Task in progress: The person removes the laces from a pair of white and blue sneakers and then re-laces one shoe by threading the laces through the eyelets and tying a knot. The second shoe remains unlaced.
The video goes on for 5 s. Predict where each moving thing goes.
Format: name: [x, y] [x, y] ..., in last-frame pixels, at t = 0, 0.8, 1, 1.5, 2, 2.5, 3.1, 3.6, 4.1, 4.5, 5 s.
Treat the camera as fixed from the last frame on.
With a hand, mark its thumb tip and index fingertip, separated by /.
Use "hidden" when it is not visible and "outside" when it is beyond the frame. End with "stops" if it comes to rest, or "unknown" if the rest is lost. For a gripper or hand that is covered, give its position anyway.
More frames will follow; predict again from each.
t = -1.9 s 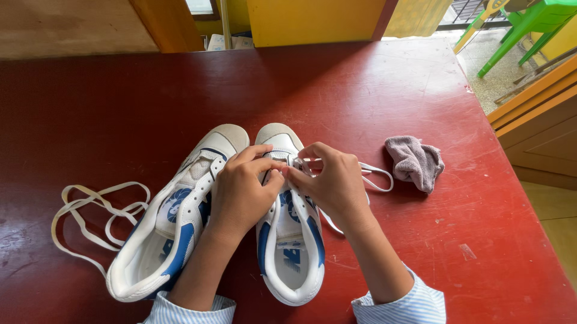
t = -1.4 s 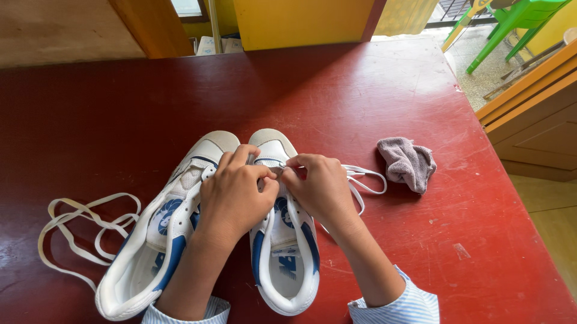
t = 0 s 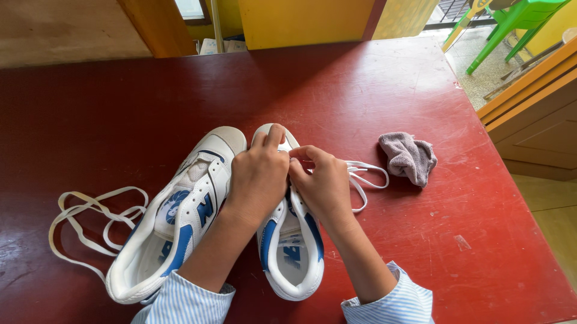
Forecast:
white and blue sneaker: [288, 225] [285, 220] [288, 219] [286, 218] [281, 218] stops
white shoelace: [361, 176] [358, 197] [361, 197] [363, 195] [358, 196] [358, 195] [356, 198] stops
left hand: [284, 162]/[278, 165] [260, 154]/[260, 161] [263, 150]/[262, 150] [266, 165]/[262, 157] [257, 166]/[261, 158] [256, 169]/[259, 160] [260, 168]/[261, 162] [262, 170]/[259, 166] [262, 167]/[261, 165] [264, 166]/[261, 169] [263, 164]/[263, 160]
right hand: [293, 159]/[293, 153] [271, 163]/[269, 152] [273, 161]/[271, 150] [283, 160]/[280, 155] [274, 162]/[281, 166] [273, 162]/[277, 163] [275, 162]/[281, 167] [274, 166]/[275, 166] [278, 163]/[276, 165] [276, 164]/[275, 161] [283, 161]/[285, 163]

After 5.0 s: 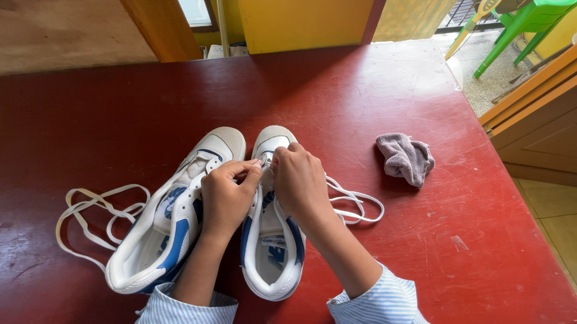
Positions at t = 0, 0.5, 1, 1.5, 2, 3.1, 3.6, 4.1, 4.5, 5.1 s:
left hand: [258, 165]/[258, 161] [258, 166]/[258, 173] [258, 155]/[255, 157] [226, 135]/[225, 135] [238, 152]/[247, 164] [211, 150]/[202, 126] [193, 144]/[207, 147] [262, 159]/[263, 160] [216, 153]/[216, 145] [202, 139]/[217, 152]
right hand: [278, 161]/[280, 164] [272, 164]/[273, 162] [259, 182]/[274, 144] [266, 180]/[277, 151] [283, 190]/[276, 157] [287, 183]/[271, 158] [288, 184]/[272, 159] stops

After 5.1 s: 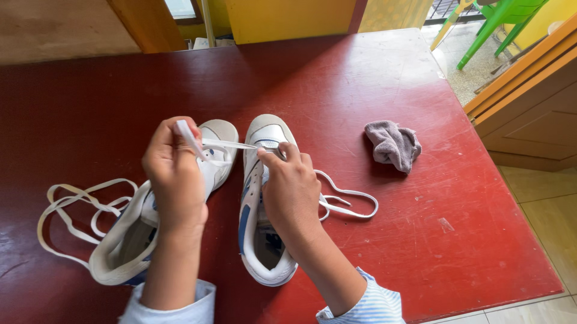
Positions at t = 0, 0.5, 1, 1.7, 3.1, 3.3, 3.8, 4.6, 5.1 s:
white shoelace: [332, 193] [333, 191] [333, 191] [306, 195] [347, 201] [226, 139] [311, 212] stops
left hand: [186, 127]/[202, 140] [252, 145]/[246, 149] [220, 188]/[221, 195] [243, 166]/[227, 141] [247, 144]/[245, 151] [187, 121]/[194, 127] [229, 153]/[224, 127] [207, 232]/[216, 231] [219, 218]/[216, 208]
right hand: [278, 176]/[261, 151] [274, 172]/[257, 151] [273, 164]/[262, 152] [311, 164]/[318, 154] [248, 163]/[258, 144] [250, 162]/[255, 142] [302, 157]/[289, 145] [333, 199]/[346, 191] [338, 186]/[337, 180]

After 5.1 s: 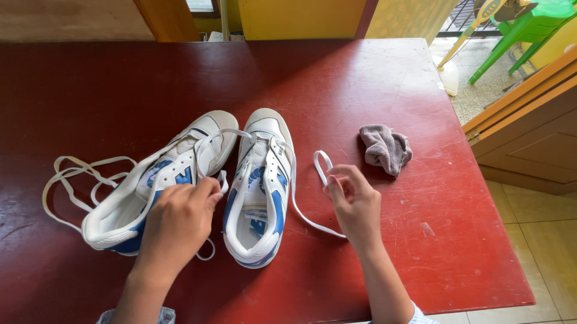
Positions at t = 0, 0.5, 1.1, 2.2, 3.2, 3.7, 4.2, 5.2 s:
white shoelace: [307, 202] [295, 179] [299, 175] [317, 233] [307, 215] [344, 176] [361, 138] [376, 131]
left hand: [216, 199]/[215, 189] [290, 149]/[297, 144] [298, 153]/[296, 154] [311, 271]/[309, 249] [193, 162]/[178, 164] [227, 116]/[219, 117] [287, 71]/[294, 84] [351, 139]/[336, 136]
right hand: [330, 183]/[330, 177] [294, 168]/[293, 153] [301, 160]/[301, 150] [345, 236]/[326, 232] [533, 265]/[538, 274] [576, 241]/outside outside [447, 144]/[426, 160]

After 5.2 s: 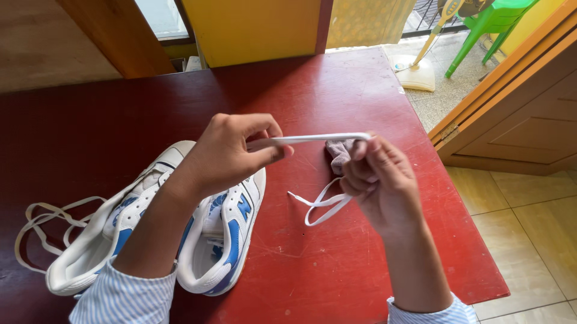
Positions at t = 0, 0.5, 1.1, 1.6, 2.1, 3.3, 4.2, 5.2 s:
white and blue sneaker: [221, 225] [218, 224] [219, 222] [222, 221] [221, 221] [220, 224] [211, 224] [208, 219]
white shoelace: [320, 138] [378, 183] [379, 212] [381, 210] [387, 210] [382, 206] [358, 193] [331, 181]
left hand: [289, 150]/[277, 148] [251, 180]/[257, 170] [249, 173]/[253, 168] [249, 171]/[253, 167] [248, 169]/[254, 166] [245, 161]/[245, 160] [209, 170]/[210, 163] [217, 174]/[208, 167]
right hand: [376, 144]/[360, 161] [508, 189]/[496, 209] [528, 251]/[513, 246] [540, 248]/[534, 241] [544, 245]/[543, 240] [535, 233]/[534, 225] [267, 183]/[271, 172] [242, 170]/[246, 168]

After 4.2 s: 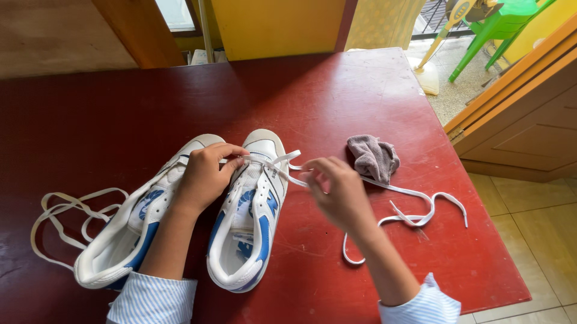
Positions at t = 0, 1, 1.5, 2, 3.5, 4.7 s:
white shoelace: [392, 189] [365, 176] [368, 178] [378, 182] [409, 206] [412, 208]
left hand: [243, 159]/[244, 153] [251, 164]/[241, 157] [247, 162]/[239, 162] [270, 161]/[271, 155] [283, 165]/[278, 168] [280, 158]/[281, 157]
right hand: [302, 175]/[305, 164] [276, 161]/[278, 159] [322, 148]/[319, 156] [270, 176]/[277, 157] outside/[570, 247] outside

